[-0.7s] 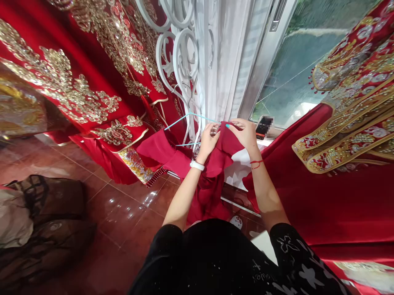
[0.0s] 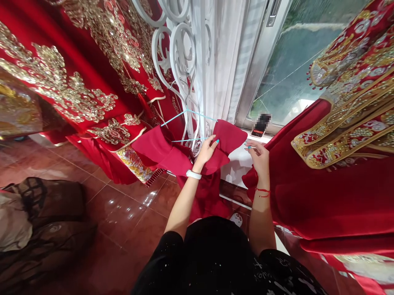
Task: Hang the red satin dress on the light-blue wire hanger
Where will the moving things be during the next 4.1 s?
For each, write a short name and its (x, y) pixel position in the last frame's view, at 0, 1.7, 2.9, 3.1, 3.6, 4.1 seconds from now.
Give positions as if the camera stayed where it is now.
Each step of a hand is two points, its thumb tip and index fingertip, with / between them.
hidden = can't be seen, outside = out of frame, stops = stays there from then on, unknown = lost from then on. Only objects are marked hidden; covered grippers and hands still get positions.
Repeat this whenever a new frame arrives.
red satin dress: hidden (197, 172) (200, 190) (201, 185) stops
light-blue wire hanger: (190, 127) (190, 129) (192, 125) (192, 125) (182, 128) (180, 131)
right hand: (249, 149)/(246, 144) (237, 124)/(228, 119) (243, 147)/(243, 144) (249, 140)/(250, 136) (222, 128)/(224, 125) (214, 131)/(216, 130)

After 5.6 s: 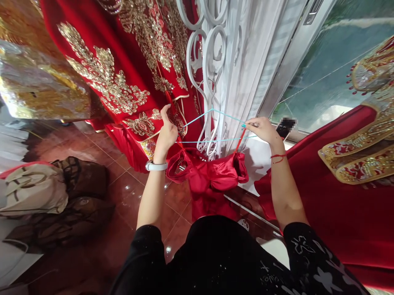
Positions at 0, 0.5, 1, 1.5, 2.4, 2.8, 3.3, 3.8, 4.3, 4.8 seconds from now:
red satin dress: (209, 180) (212, 183) (212, 183) (209, 181) (210, 179) (211, 179) (211, 177) (213, 177) (216, 176) (219, 176)
right hand: (240, 126)/(242, 130) (193, 144)/(188, 137) (189, 147)/(187, 148) (191, 149)/(188, 149) (194, 149)/(190, 149) (193, 150)/(189, 151) (247, 165)/(247, 162) (254, 160)/(252, 162) (269, 135)/(271, 131) (253, 120)/(253, 122)

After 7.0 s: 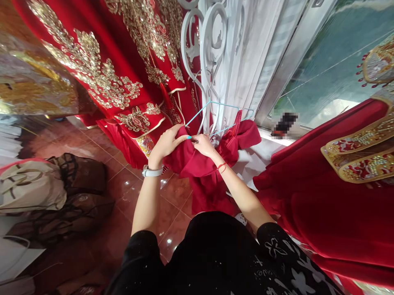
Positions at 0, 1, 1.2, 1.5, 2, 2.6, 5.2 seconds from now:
red satin dress: (209, 170) (216, 167) (215, 167) (215, 168) (211, 168) (213, 167) (208, 179)
left hand: (189, 135)/(187, 129) (239, 132)/(239, 134) (238, 134)/(239, 134) (239, 131)/(240, 130) (241, 140)/(243, 132) (235, 138)/(236, 133) (166, 151)/(169, 145)
right hand: (189, 142)/(183, 144) (267, 130)/(265, 133) (263, 121)/(261, 127) (247, 121)/(244, 118) (249, 122)/(246, 126) (277, 147)/(271, 151) (253, 143)/(254, 148)

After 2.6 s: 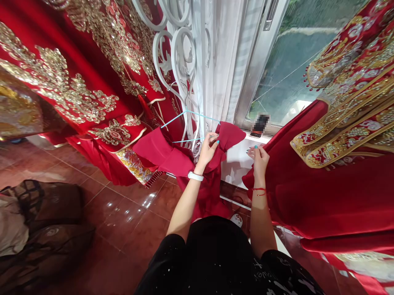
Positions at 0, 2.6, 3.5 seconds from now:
red satin dress: (200, 172) (197, 185) (199, 183)
light-blue wire hanger: (190, 128) (190, 128) (181, 123)
left hand: (218, 142)/(218, 137) (150, 162)/(153, 156) (150, 186)/(152, 182)
right hand: (255, 145)/(251, 150) (235, 144)/(237, 148) (220, 128)/(222, 129)

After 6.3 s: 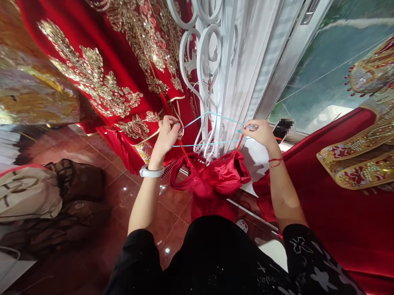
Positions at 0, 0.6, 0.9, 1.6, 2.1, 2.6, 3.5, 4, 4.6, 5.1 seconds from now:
left hand: (177, 124)/(176, 122) (181, 193)/(182, 193) (170, 171)/(166, 171) (191, 194)/(189, 193) (159, 164)/(155, 154) (184, 153)/(175, 132) (172, 149)/(163, 135) (182, 136)/(184, 136) (180, 136)/(182, 137) (172, 159)/(166, 147)
right hand: (239, 130)/(242, 130) (182, 149)/(178, 148) (187, 153)/(183, 155) (191, 155)/(187, 157) (189, 156)/(186, 158) (190, 156)/(186, 158) (259, 149)/(258, 152) unknown

